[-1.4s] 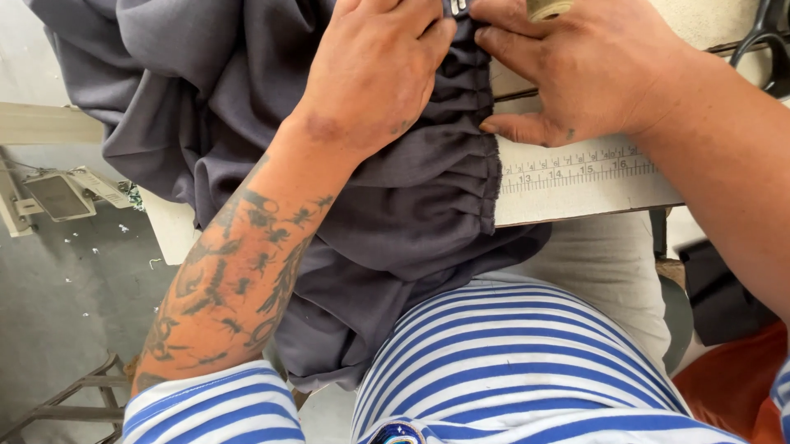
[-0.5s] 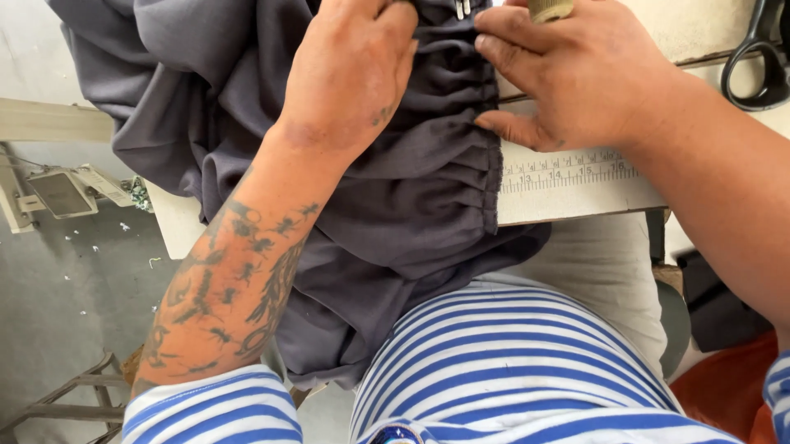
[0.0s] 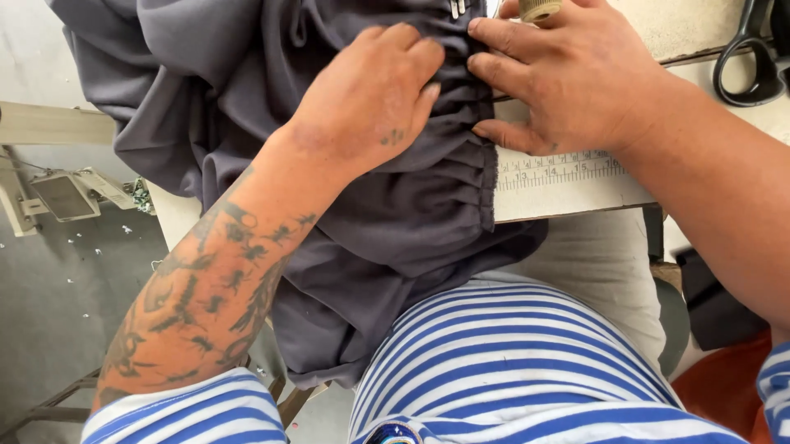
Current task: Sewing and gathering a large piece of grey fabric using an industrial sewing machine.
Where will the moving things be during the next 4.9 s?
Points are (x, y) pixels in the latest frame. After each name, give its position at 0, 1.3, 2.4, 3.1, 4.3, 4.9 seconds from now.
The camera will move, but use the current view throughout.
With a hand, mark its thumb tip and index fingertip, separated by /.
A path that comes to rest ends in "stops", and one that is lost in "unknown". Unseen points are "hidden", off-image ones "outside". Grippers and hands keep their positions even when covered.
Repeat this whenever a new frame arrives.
left hand: (417, 94)/(416, 52) (409, 49)/(414, 65) (410, 45)/(430, 57) (413, 47)/(432, 49) (390, 79)/(376, 87) (412, 45)/(422, 47)
right hand: (479, 127)/(472, 60) (476, 122)/(485, 57) (485, 119)/(479, 24) (486, 114)/(484, 26) (476, 124)/(468, 46) (476, 119)/(473, 52)

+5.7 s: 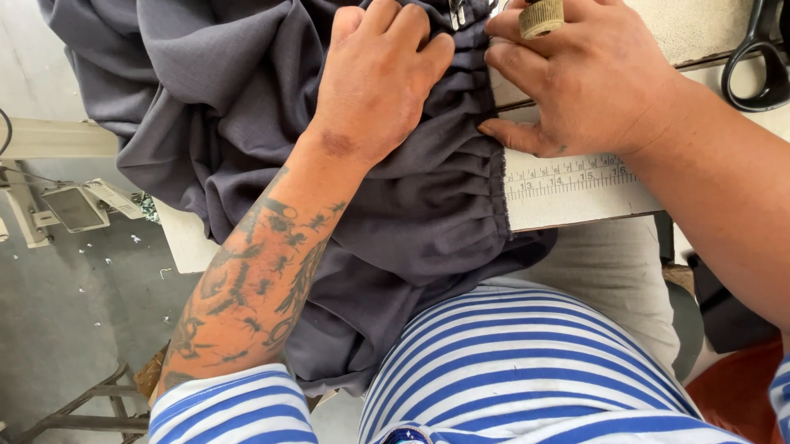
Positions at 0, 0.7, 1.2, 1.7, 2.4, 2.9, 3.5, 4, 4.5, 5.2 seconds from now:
left hand: (394, 51)/(417, 72) (439, 56)/(439, 48) (421, 61)/(434, 59) (418, 55)/(421, 59) (438, 40)/outside (444, 46)/(447, 28) (427, 47)/(440, 58) (445, 68)/(447, 51) (441, 62)/(454, 57) (434, 53)/(451, 42)
right hand: (484, 122)/(493, 50) (495, 127)/(484, 42) (499, 117)/(487, 27) unknown

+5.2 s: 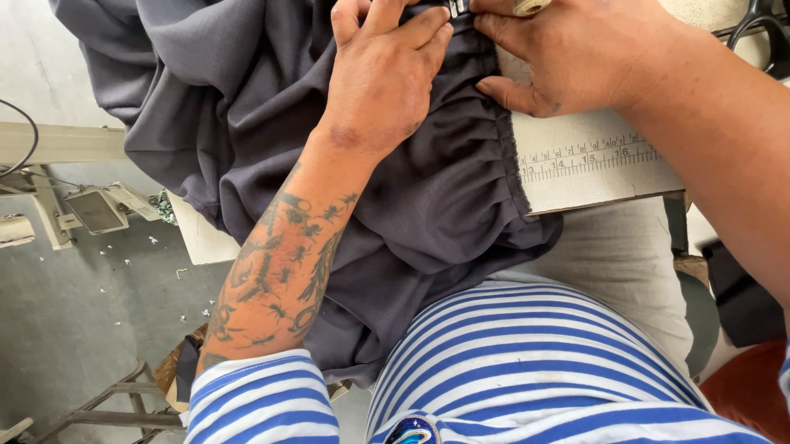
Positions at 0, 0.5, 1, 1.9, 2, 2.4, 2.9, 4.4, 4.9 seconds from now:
left hand: (429, 42)/(446, 31) (429, 32)/(438, 8) (403, 35)/(415, 47) (447, 44)/(445, 49) (442, 43)/(447, 45) (433, 49)/(441, 39) (440, 38)/(439, 37) (427, 80)/(406, 93) (422, 26)/(438, 35)
right hand: (490, 86)/(481, 15) (491, 73)/outside (489, 102)/(484, 35) (488, 112)/(479, 28) (487, 111)/(480, 29) (484, 108)/(480, 27) (489, 97)/(478, 7) (502, 111)/(498, 38) (495, 129)/(477, 48)

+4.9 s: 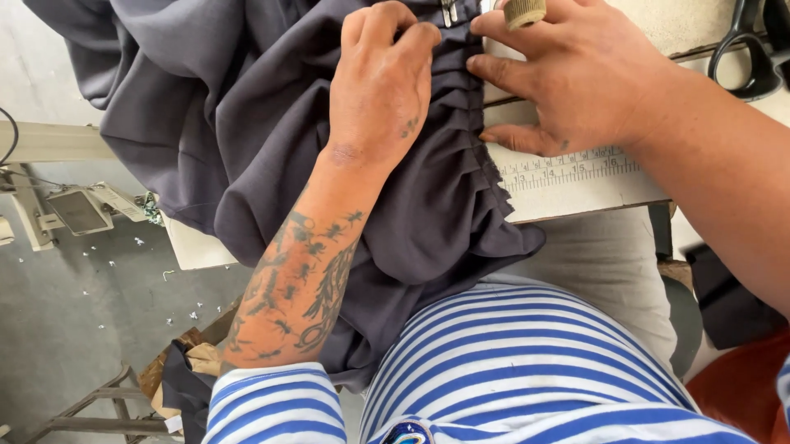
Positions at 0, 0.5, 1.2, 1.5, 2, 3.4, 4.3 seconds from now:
left hand: (417, 35)/(433, 45) (431, 45)/(431, 24) (427, 57)/(412, 73) (434, 37)/(441, 25) (431, 42)/(438, 44) (419, 13)/(419, 43) (443, 40)/(447, 30)
right hand: (488, 138)/(471, 58) (485, 137)/(471, 56) (482, 132)/(474, 53) (485, 129)/(478, 44) (489, 130)/(481, 52) (491, 115)/(481, 31) (486, 127)/(480, 41)

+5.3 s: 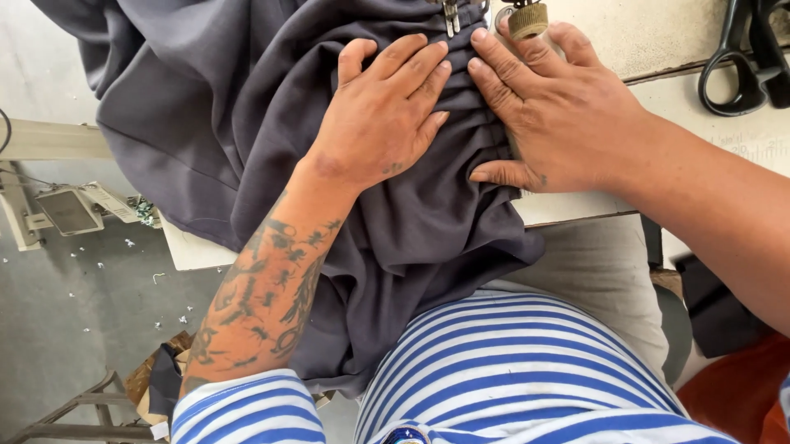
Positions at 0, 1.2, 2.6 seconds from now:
large grey fabric: (323, 183) (329, 180) (358, 148)
left hand: (444, 113)/(446, 67) (444, 94)/(439, 59) outside/(319, 10)
right hand: (471, 181)/(473, 58) (466, 170)/(473, 39) (462, 169)/(471, 41)

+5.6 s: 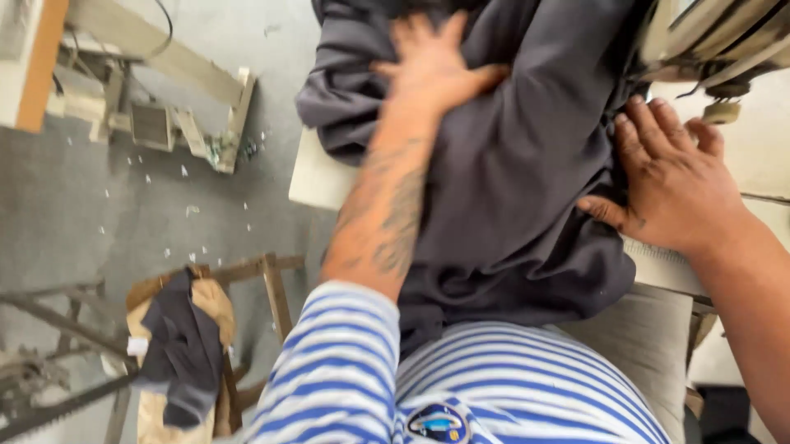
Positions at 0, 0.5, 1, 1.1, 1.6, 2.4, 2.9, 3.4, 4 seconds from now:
large grey fabric: (488, 166) (484, 152) (477, 180) (480, 169) (494, 162) (463, 163) (467, 157) (470, 152) (474, 153)
left hand: (508, 72)/(462, 13) (469, 2)/outside unknown
right hand: (582, 206)/(622, 115) (583, 205)/(624, 115) (570, 201)/(613, 112) (578, 205)/(621, 117) (604, 214)/(647, 135) (599, 192)/(618, 138) (610, 181)/(626, 122) (607, 187)/(628, 121) (603, 191)/(622, 127)

